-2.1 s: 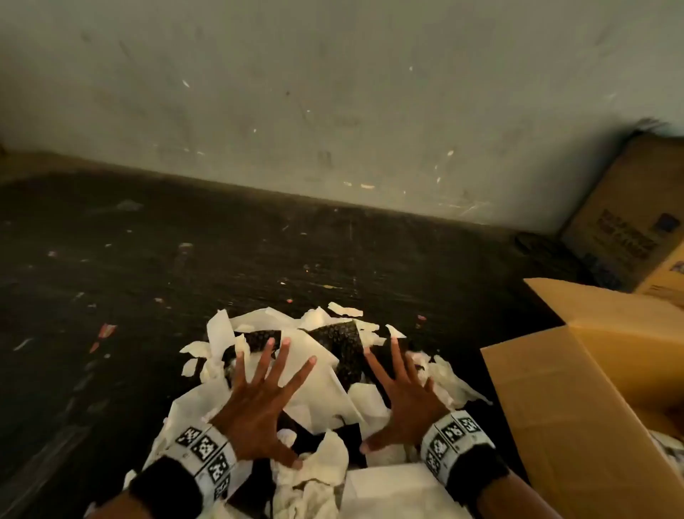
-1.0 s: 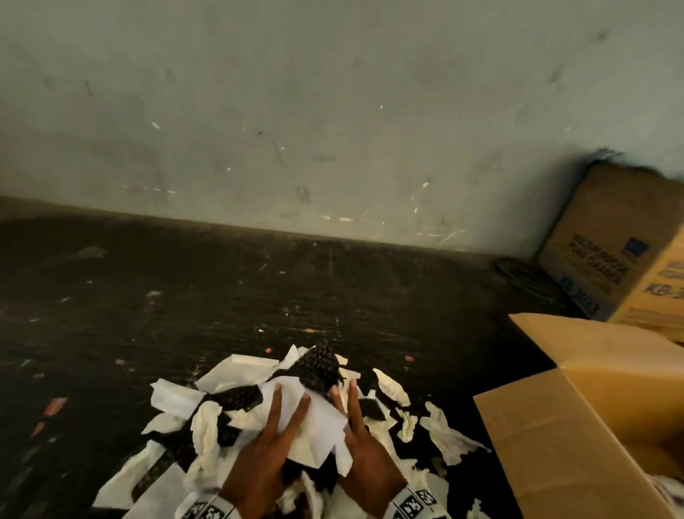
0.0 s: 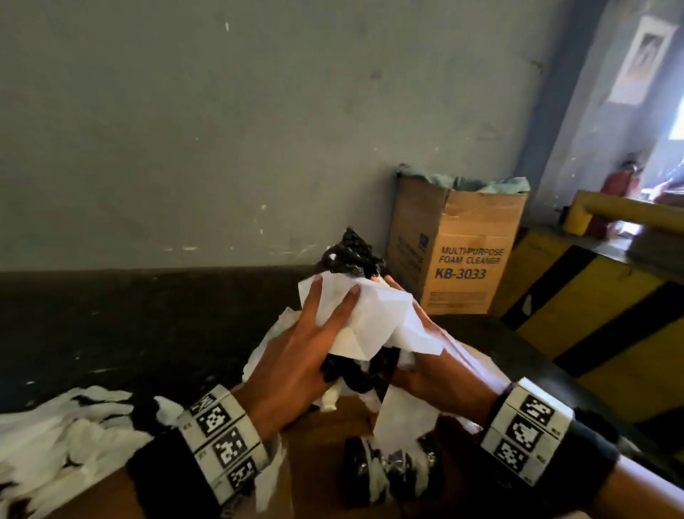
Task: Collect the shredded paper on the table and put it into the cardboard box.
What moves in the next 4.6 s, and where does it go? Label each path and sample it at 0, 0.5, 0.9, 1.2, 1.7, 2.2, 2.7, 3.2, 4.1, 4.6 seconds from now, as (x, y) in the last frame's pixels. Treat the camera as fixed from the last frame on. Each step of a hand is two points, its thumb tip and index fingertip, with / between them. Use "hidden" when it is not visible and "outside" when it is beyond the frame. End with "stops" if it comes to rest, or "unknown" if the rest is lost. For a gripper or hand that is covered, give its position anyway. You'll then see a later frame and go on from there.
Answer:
shredded white paper scraps: (363, 321) (410, 421) outside outside outside outside outside outside outside outside
black bubble wrap piece: (351, 255) (270, 367) stops
left hand: (363, 363)/(352, 275) (406, 447)/(402, 375) (376, 421)/(379, 365) (230, 422)/(244, 356) outside outside outside outside outside outside
right hand: (378, 363)/(379, 294) (444, 449)/(410, 398) (431, 384)/(419, 364) (286, 399)/(268, 346) outside outside outside outside outside/(69, 453) outside/(13, 502)

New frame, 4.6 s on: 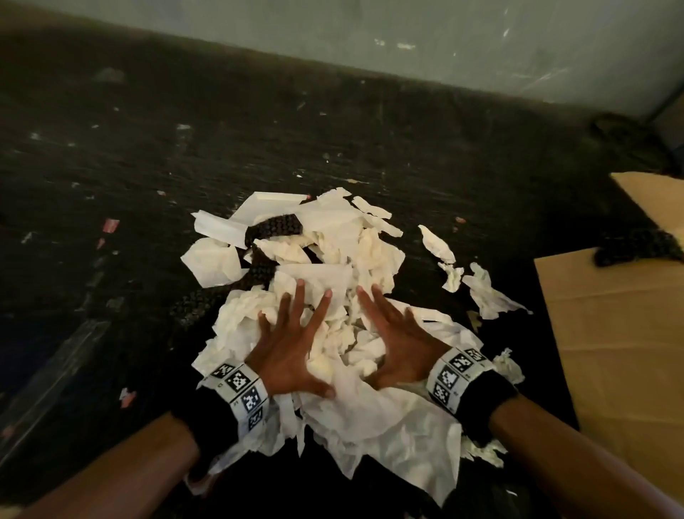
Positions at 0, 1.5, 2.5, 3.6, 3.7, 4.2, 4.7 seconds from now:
shredded white paper scraps: (340, 342) (657, 173) (606, 335) (341, 314) (341, 314) (309, 287) (305, 279)
black bubble wrap piece: (637, 246) hidden (661, 261) hidden hidden hidden hidden
left hand: (340, 399)/(328, 293) outside outside (434, 347)/(400, 270) (330, 338)/(312, 263) (273, 289)/(259, 205) (286, 294)/(290, 214)
right hand: (360, 387)/(360, 289) outside outside (538, 309)/(516, 238) (448, 310)/(434, 236) (358, 295)/(354, 207) (326, 288)/(307, 218)

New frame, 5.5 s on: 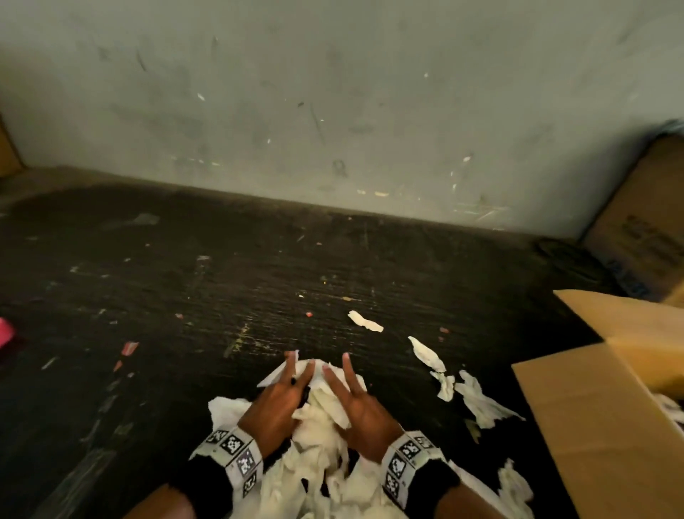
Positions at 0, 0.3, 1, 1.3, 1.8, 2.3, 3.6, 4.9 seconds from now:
shredded white paper scraps: (317, 412) (408, 369) outside outside outside outside (333, 500) (499, 326)
left hand: (314, 403)/(311, 350) (409, 368)/(421, 298) outside outside outside outside/(325, 473) outside/(328, 439) (574, 362)/(627, 270)
right hand: (333, 424)/(325, 360) (431, 402)/(443, 308) outside outside outside outside/(469, 450) outside/(345, 431) (659, 395)/outside

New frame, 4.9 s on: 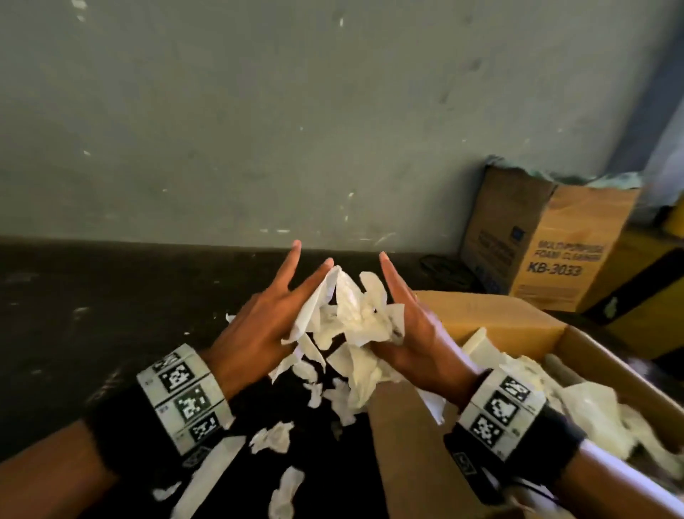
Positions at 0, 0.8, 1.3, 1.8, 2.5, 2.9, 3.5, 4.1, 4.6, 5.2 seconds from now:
shredded white paper scraps: (347, 326) (478, 427) (478, 427) (478, 427) outside (252, 478) (261, 499) (253, 512) (255, 518) (255, 505)
left hand: (321, 329)/(331, 255) (562, 431)/(553, 376) (445, 375)/(432, 327) outside/(124, 516) outside outside/(179, 435) (199, 483)/(193, 412) outside/(169, 436) outside/(182, 426) outside/(217, 418)
right hand: (354, 338)/(390, 248) (611, 410)/(572, 356) (481, 363)/(455, 314) outside/(292, 469) outside (213, 509)/(247, 433) (267, 404)/(288, 395) (244, 394)/(259, 387) (233, 358)/(241, 347) (213, 462)/(217, 435)

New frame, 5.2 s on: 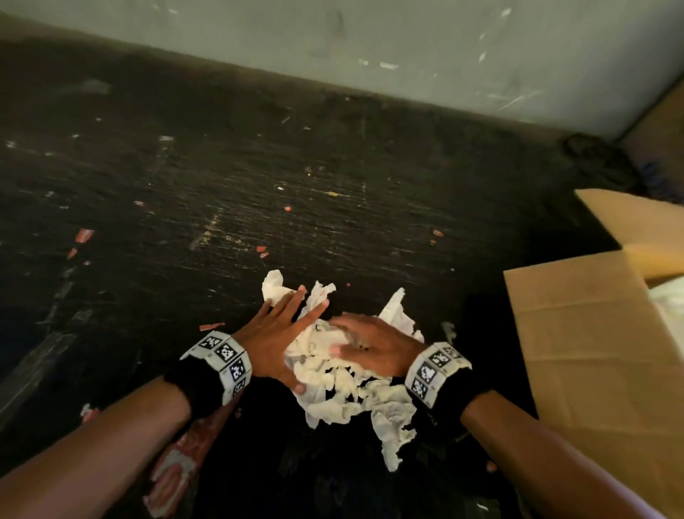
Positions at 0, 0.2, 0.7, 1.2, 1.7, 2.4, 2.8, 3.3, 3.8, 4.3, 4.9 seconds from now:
shredded white paper scraps: (340, 364) (343, 366) (339, 357) (320, 352) (305, 359) (523, 295) outside outside stops
left hand: (308, 394)/(326, 300) (306, 393)/(329, 304) (306, 396)/(332, 296) (324, 369)/(326, 283) (309, 348)/(325, 297) (457, 296)/(534, 210) outside outside (471, 411)/(425, 296) (342, 458)/(310, 356) (329, 411)/(331, 354)
right hand: (331, 350)/(327, 317) (359, 404)/(360, 306) (356, 414)/(366, 309) (320, 379)/(327, 301) (316, 357)/(309, 322) (522, 313)/(579, 202) outside outside (655, 375)/(605, 260) (372, 355)/(400, 289) (367, 350)/(362, 316)

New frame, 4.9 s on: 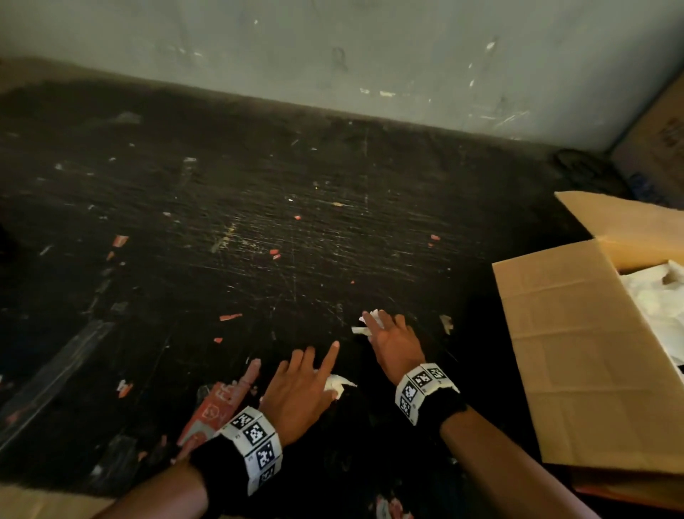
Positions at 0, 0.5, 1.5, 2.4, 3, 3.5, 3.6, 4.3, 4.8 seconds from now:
shredded white paper scraps: (657, 305) (657, 305) (657, 305) outside (677, 385) (681, 387) outside (653, 380) outside
left hand: (336, 389)/(337, 338) (326, 381)/(342, 342) outside outside outside/(671, 329) outside outside outside/(672, 322) outside
right hand: (370, 338)/(365, 308) (382, 351)/(376, 310) outside outside outside outside outside outside/(668, 323) outside

